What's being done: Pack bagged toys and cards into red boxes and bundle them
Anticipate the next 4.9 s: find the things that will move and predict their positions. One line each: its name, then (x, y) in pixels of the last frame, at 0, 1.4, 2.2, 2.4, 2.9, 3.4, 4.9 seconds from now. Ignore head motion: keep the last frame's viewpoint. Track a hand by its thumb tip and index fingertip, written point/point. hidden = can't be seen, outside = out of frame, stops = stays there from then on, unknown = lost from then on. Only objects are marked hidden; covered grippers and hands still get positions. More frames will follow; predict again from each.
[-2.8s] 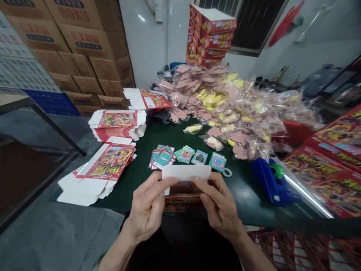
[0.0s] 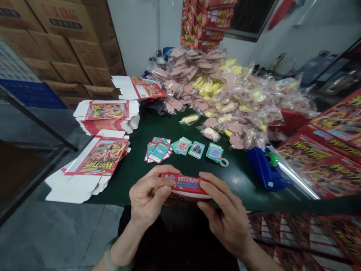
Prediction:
red printed toy box: (185, 188) (189, 177) (187, 176) (192, 177) (192, 178) (191, 179) outside
left hand: (171, 191)/(175, 186) (188, 179)/(187, 173) (186, 178)/(183, 173) (186, 179)/(185, 174) (189, 178)/(186, 171) (191, 184)/(184, 171) unknown
right hand: (202, 201)/(200, 184) (283, 169)/(281, 172) (284, 179)/(282, 178) (282, 190)/(280, 195) (218, 182)/(239, 155) (198, 178)/(210, 158) outside

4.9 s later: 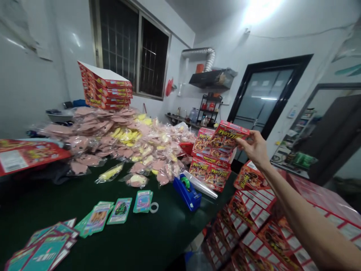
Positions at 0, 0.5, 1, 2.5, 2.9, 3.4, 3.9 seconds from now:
red printed toy box: (230, 139) (226, 149) hidden hidden hidden hidden hidden
red printed toy box: outside outside outside outside (75, 268) outside outside
right hand: (236, 138)/(244, 133) (233, 148)/(236, 136) (157, 179)/(157, 177) outside (102, 232)/(112, 216) (109, 249)/(110, 223) (114, 243)/(104, 235)

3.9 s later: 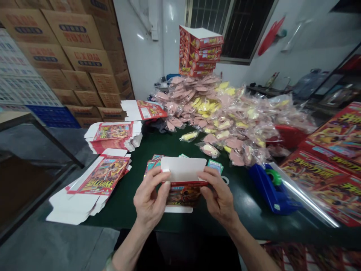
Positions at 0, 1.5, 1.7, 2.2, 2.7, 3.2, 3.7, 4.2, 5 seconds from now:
red printed toy box: (183, 191) (192, 193) (193, 192) (194, 189) (188, 189) stops
left hand: (165, 182)/(169, 175) (179, 191)/(193, 188) (179, 191)/(192, 185) (180, 191)/(190, 183) (181, 188)/(177, 174) (180, 186)/(174, 173) (181, 187)/(174, 171) (182, 185)/(171, 169) (182, 189)/(175, 174)
right hand: (203, 185)/(198, 175) (207, 190)/(202, 184) (207, 186)/(202, 181) (204, 189)/(202, 176) (204, 193)/(202, 178) (293, 193)/(298, 199) (297, 189)/(296, 195) (294, 203)/(292, 200) (194, 191)/(193, 199)

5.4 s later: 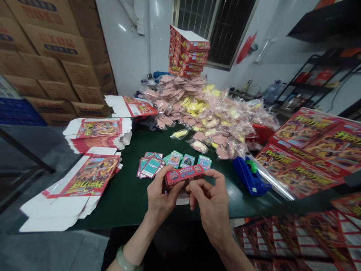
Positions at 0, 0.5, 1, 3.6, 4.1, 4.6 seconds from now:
red printed toy box: (184, 180) (187, 182) (186, 180) hidden hidden (148, 185)
bagged yellow toy: (180, 134) (180, 134) (180, 134) (179, 138) (175, 152) (175, 152)
bagged pink toy: hidden hidden hidden hidden (188, 121) (186, 165)
left hand: (180, 183)/(172, 168) (181, 186)/(189, 177) (181, 183)/(190, 171) unknown
right hand: (193, 181)/(204, 175) (190, 177)/(202, 174) (189, 180)/(202, 177) (180, 131)/(181, 132) (185, 123)/(186, 120) (193, 167)/(183, 163)

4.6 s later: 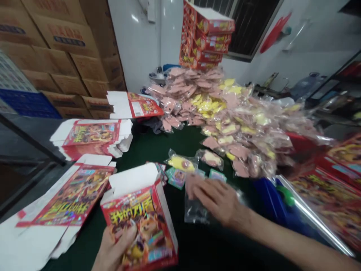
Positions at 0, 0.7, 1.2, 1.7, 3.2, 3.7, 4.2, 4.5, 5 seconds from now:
red printed toy box: (141, 222) outside outside outside outside outside outside outside outside
bagged pink toy: (195, 194) (200, 233) outside outside hidden hidden hidden hidden hidden
left hand: (140, 225)/(137, 212) outside outside outside outside outside outside outside outside
right hand: (205, 199)/(191, 191) (197, 225)/(202, 209) outside outside (200, 186)/(196, 187) (196, 189)/(200, 195) (204, 180)/(196, 179) (179, 187)/(180, 180) (176, 189)/(178, 181)

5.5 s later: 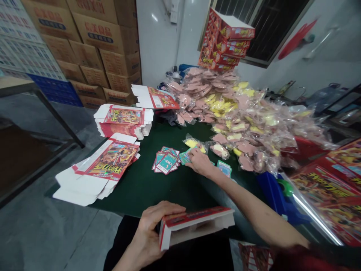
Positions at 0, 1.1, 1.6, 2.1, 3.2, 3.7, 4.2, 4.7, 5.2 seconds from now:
red printed toy box: (196, 227) (196, 228) (196, 227) (192, 218) (193, 215) (192, 206) (196, 201) (202, 205) (204, 209)
teal picture cards: (190, 157) (190, 157) (192, 157) (207, 157) hidden hidden hidden hidden hidden
left hand: (188, 235)/(187, 215) (186, 238)/(187, 217) (185, 237)/(187, 218) (184, 231)/(182, 216) (196, 235)/(189, 220) (188, 214)/(178, 187) (177, 208)/(182, 196) (178, 195)/(172, 176) (179, 213)/(183, 209)
right hand: (186, 164)/(190, 160) (190, 160)/(191, 162) (190, 161)/(191, 164) (218, 150)/(222, 158) (216, 228)/(197, 211) (196, 219)/(191, 204) (213, 201)/(223, 186) (225, 203)/(234, 185) (226, 224)/(226, 206)

